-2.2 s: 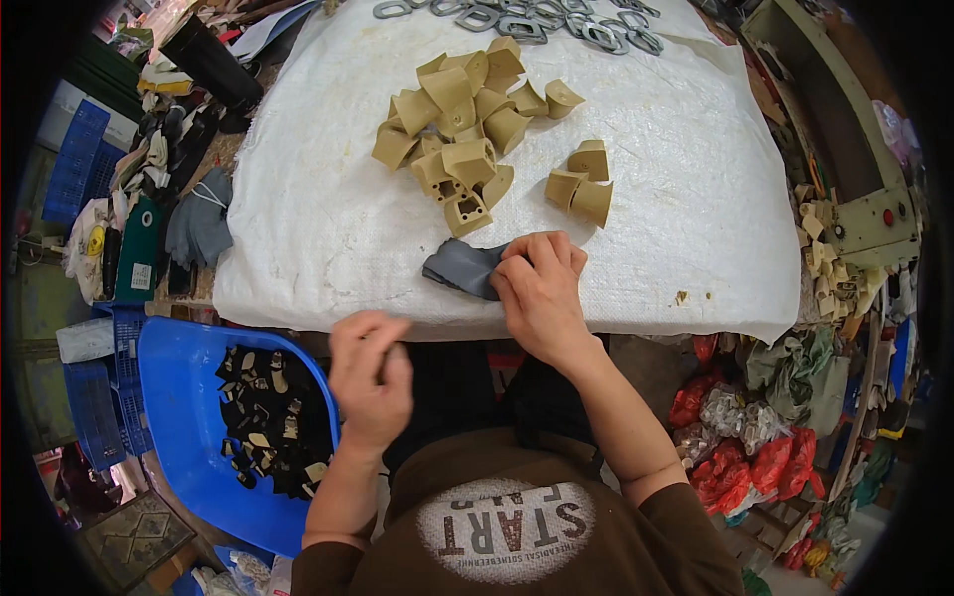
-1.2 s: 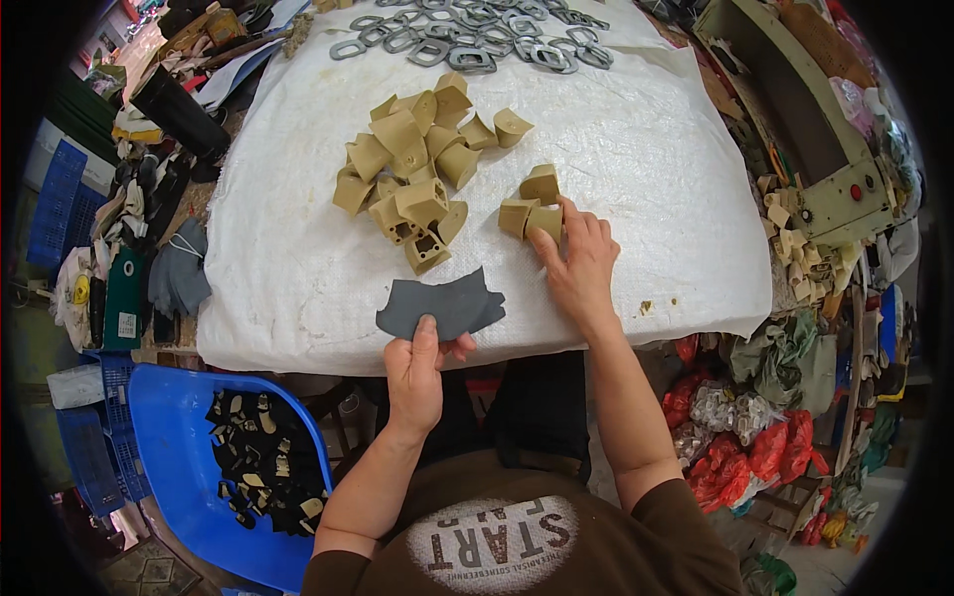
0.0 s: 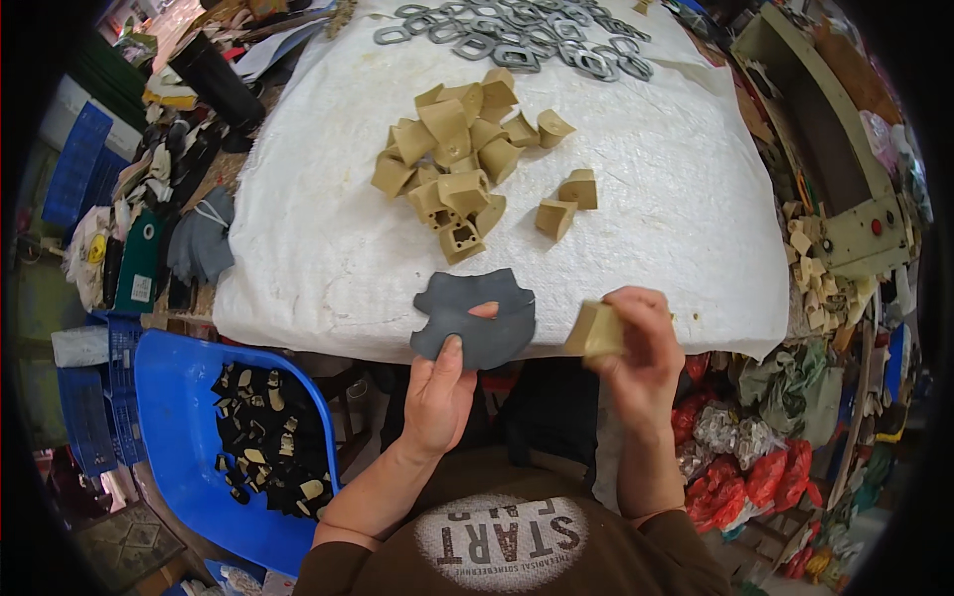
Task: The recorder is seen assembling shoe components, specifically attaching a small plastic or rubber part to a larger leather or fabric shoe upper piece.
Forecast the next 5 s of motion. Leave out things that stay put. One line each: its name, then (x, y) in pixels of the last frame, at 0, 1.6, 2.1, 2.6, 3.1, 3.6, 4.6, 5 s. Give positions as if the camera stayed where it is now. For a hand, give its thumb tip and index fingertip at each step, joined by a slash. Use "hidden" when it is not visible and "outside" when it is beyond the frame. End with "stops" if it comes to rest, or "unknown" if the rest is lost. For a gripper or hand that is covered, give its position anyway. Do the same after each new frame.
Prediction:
tan plastic shoe heel: (596, 331) (516, 353) (526, 364) (520, 380) (532, 384) (535, 390) (509, 374) (497, 362)
dark gray fabric heel cover: (474, 340) (498, 343) (510, 353) (544, 382) (553, 386) (556, 386) (526, 355) (497, 342)
left hand: (451, 332)/(480, 300) (475, 365)/(492, 328) (476, 359)/(500, 330) (512, 374)/(529, 360) (525, 410)/(515, 396) (485, 371)/(519, 366) (505, 385)/(508, 340) (507, 374)/(497, 349)
right hand: (577, 359)/(611, 303) (513, 379)/(528, 342) (513, 386)/(532, 343) (508, 410)/(520, 365) (512, 418)/(524, 365) (525, 404)/(530, 363) (541, 369)/(543, 355) (521, 385)/(524, 369)

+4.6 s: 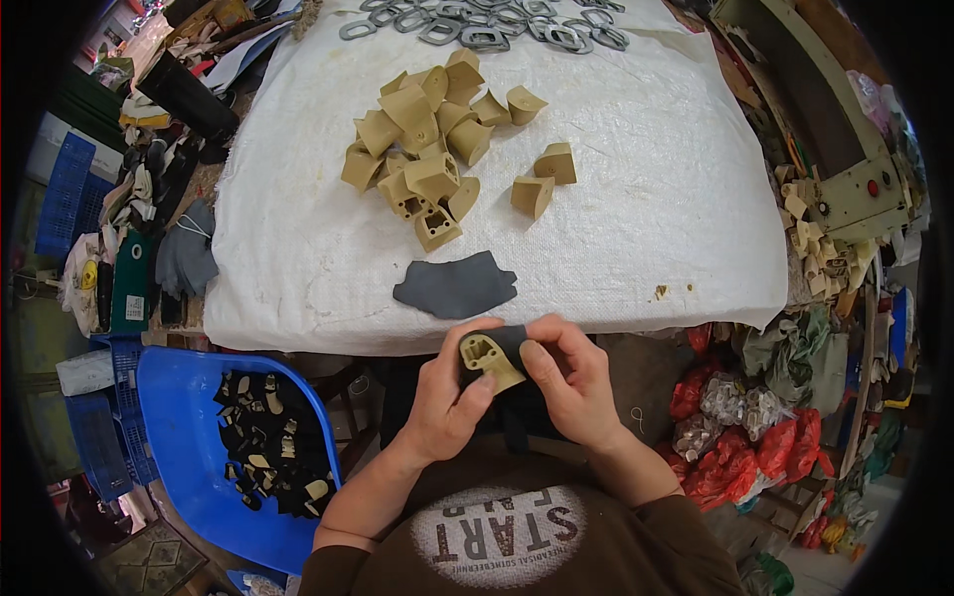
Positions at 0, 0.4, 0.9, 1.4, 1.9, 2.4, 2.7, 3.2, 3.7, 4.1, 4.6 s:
tan plastic shoe heel: (490, 361) (477, 350) (496, 365) (497, 360) (496, 365) (504, 366) (499, 364) (521, 402) (490, 342) (504, 344) (483, 351)
dark gray fabric heel cover: (508, 340) (476, 329) (520, 357) (513, 352) (512, 351) (482, 354) (481, 359) (505, 391) (469, 332) (491, 325) (468, 337)
left hand: (488, 372)/(489, 325) (489, 361)/(478, 336) (480, 368)/(497, 315) (467, 339)/(508, 316) (483, 343)/(522, 352) (488, 360)/(507, 318) (491, 365)/(501, 331) (522, 422)/(532, 347) (480, 350)/(472, 289) (504, 372)/(476, 306) (490, 357)/(483, 311)
right hand: (525, 353)/(526, 338) (505, 371)/(506, 355) (531, 365)/(520, 321) (512, 359)/(504, 307) (512, 386)/(515, 364) (496, 395)/(484, 339) (502, 378)/(475, 345) (504, 370)/(515, 382) (518, 368)/(509, 305) (515, 354)/(503, 296) (521, 351)/(525, 324)

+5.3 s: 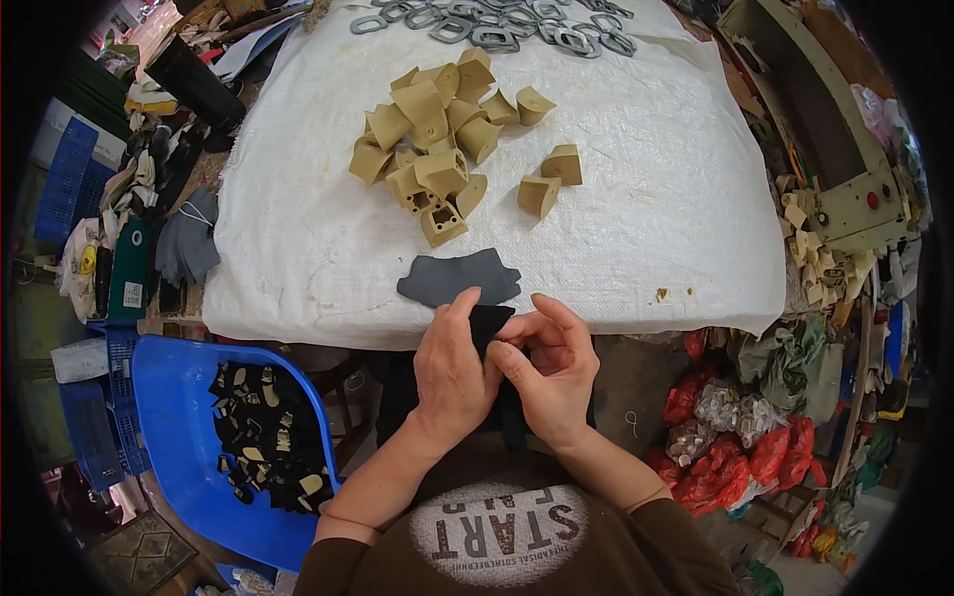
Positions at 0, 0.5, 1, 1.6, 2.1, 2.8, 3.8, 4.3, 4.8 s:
tan plastic shoe heel: hidden hidden hidden (524, 389) (519, 376) (484, 353) (486, 404) (306, 391) hidden
dark gray fabric heel cover: (489, 323) (476, 319) (487, 322) (506, 373) (514, 353) (500, 332) (476, 412) (304, 405) hidden
left hand: (499, 337)/(474, 291) (487, 334)/(459, 288) (498, 335)/(469, 293) (516, 393)/(533, 349) (509, 374)/(526, 346) (458, 325)/(499, 324) (476, 361)/(462, 376) (324, 399)/(291, 379) (325, 384)/(318, 360)
right hand: (497, 349)/(531, 295) (494, 353)/(525, 302) (484, 353)/(508, 319) (519, 339)/(510, 344) (527, 336)/(494, 354) (523, 349)/(507, 315) (486, 377)/(492, 376) (465, 330)/(457, 298) (473, 286)/(471, 280)

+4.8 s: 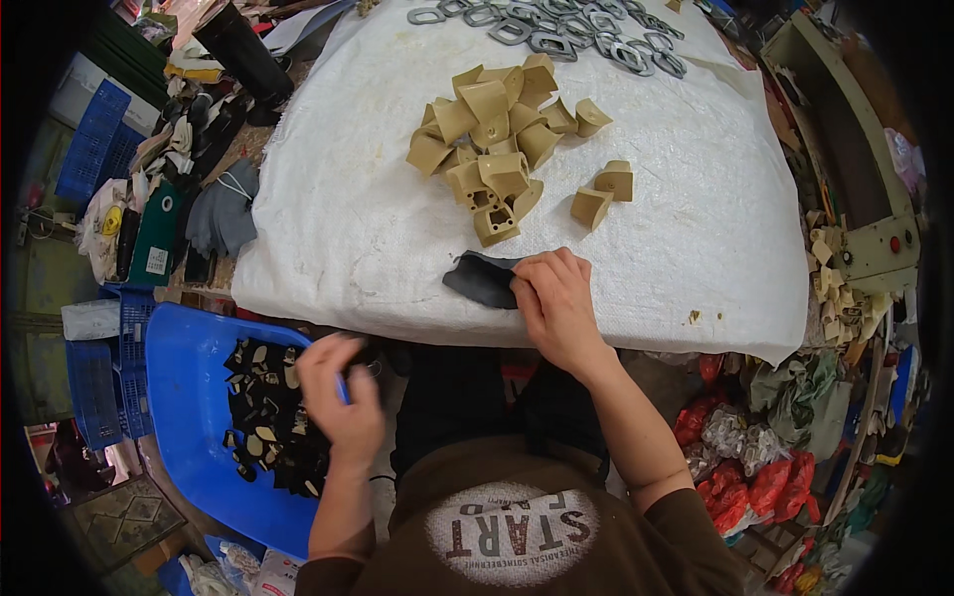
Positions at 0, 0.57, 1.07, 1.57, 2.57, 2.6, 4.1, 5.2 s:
tan plastic shoe heel: (590, 209) (590, 209) (579, 270) (556, 364) (547, 353) (548, 352) (557, 356) (516, 357)
dark gray fabric heel cover: (487, 276) (531, 282) (493, 297) (486, 316) (501, 335) (502, 336) (531, 352) (537, 335)
left hand: (355, 374)/(351, 349) (524, 319)/(518, 274) (493, 301)/(511, 272) (472, 317)/(499, 283) (491, 353)/(518, 311) (490, 350)/(516, 312) (528, 380)/(529, 348) (513, 371)/(520, 316)
right hand: (517, 289)/(516, 283) (572, 313)/(574, 305) (598, 233)/(570, 196) (541, 394)/(568, 323) (530, 380)/(566, 330) (533, 379)/(564, 330) (536, 393)/(557, 341) (565, 367)/(573, 329)

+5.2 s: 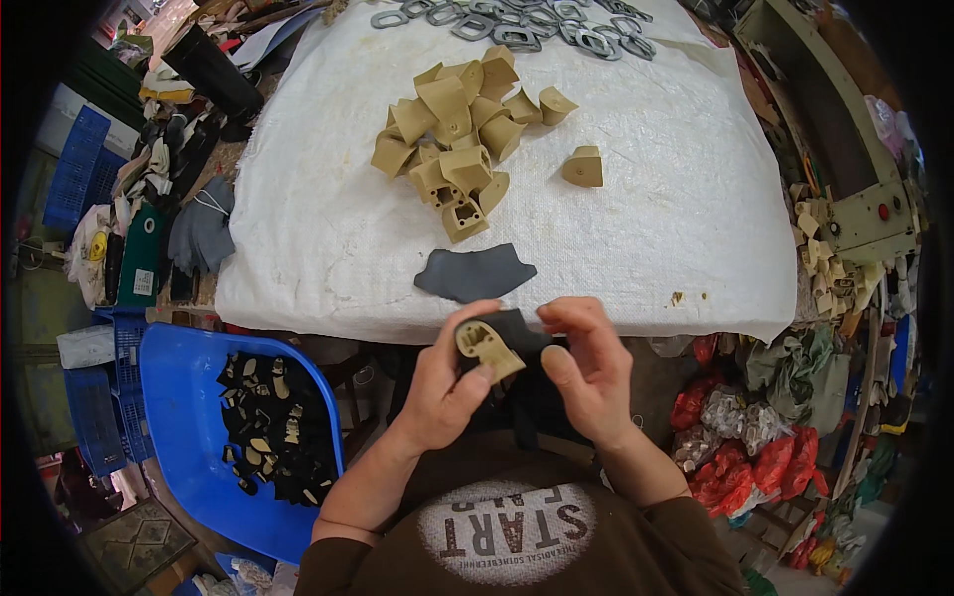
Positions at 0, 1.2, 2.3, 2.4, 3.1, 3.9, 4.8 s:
tan plastic shoe heel: (489, 350) (529, 374) (532, 371) (531, 370) (508, 366) (517, 396) (511, 345)
dark gray fabric heel cover: (511, 328) (552, 371) (545, 347) (544, 347) (491, 349) (502, 380) (494, 332)
left hand: (487, 364)/(492, 310) (523, 382)/(515, 308) (515, 344)/(555, 348) (517, 347)/(555, 350) (499, 362)/(516, 330) (523, 398)/(537, 349) (506, 354)/(506, 303)
right hand: (537, 357)/(545, 319) (551, 374)/(546, 312) (538, 393)/(540, 367) (545, 400)/(545, 368) (516, 387)/(492, 327) (512, 360)/(512, 379) (525, 357)/(511, 312)

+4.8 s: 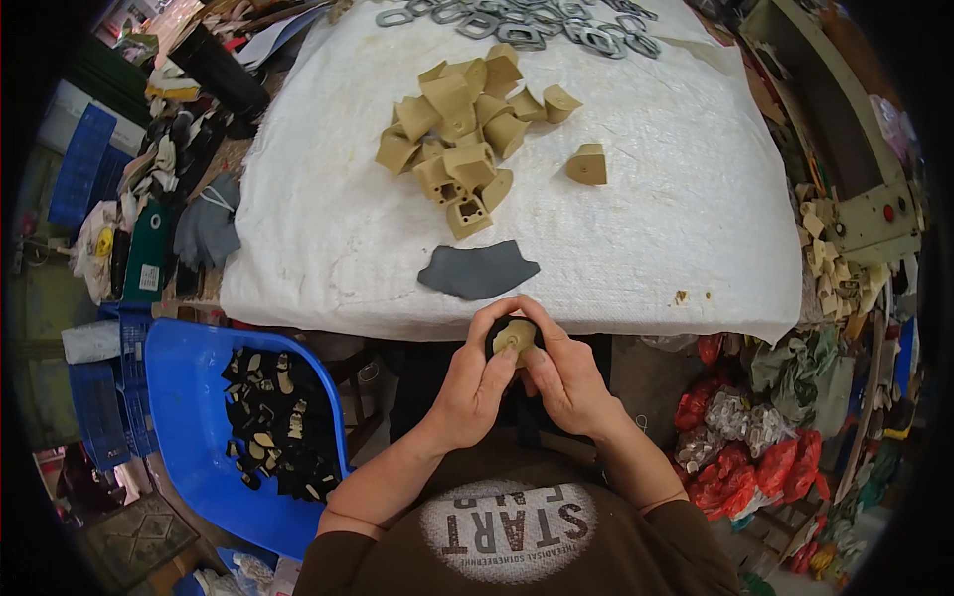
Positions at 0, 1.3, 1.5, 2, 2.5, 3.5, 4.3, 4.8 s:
tan plastic shoe heel: (514, 341) (481, 361) hidden hidden hidden hidden hidden hidden
tan plastic shoe heel: (586, 165) (586, 165) (586, 165) (586, 165) (586, 165) (502, 354) (512, 344) (516, 331)
dark gray fabric heel cover: (498, 328) (473, 340) (344, 360) hidden hidden hidden hidden hidden
dark gray fabric heel cover: (477, 271) (477, 271) (477, 271) (470, 267) (483, 285) (470, 322) (487, 323) (506, 316)
left hand: (509, 350)/(510, 299) (460, 352)/(474, 328) (352, 365)/(335, 345) (357, 365)/(350, 347) (460, 276)/(494, 258) (455, 328)/(489, 300) (457, 339)/(476, 299) (504, 344)/(503, 303)
right hand: (528, 353)/(515, 308) (495, 357)/(477, 322) (521, 309)/(516, 278) (512, 267)/(505, 252) (570, 226)/(574, 198) (504, 383)/(509, 321) (530, 362)/(521, 316) (533, 352)/(525, 333)

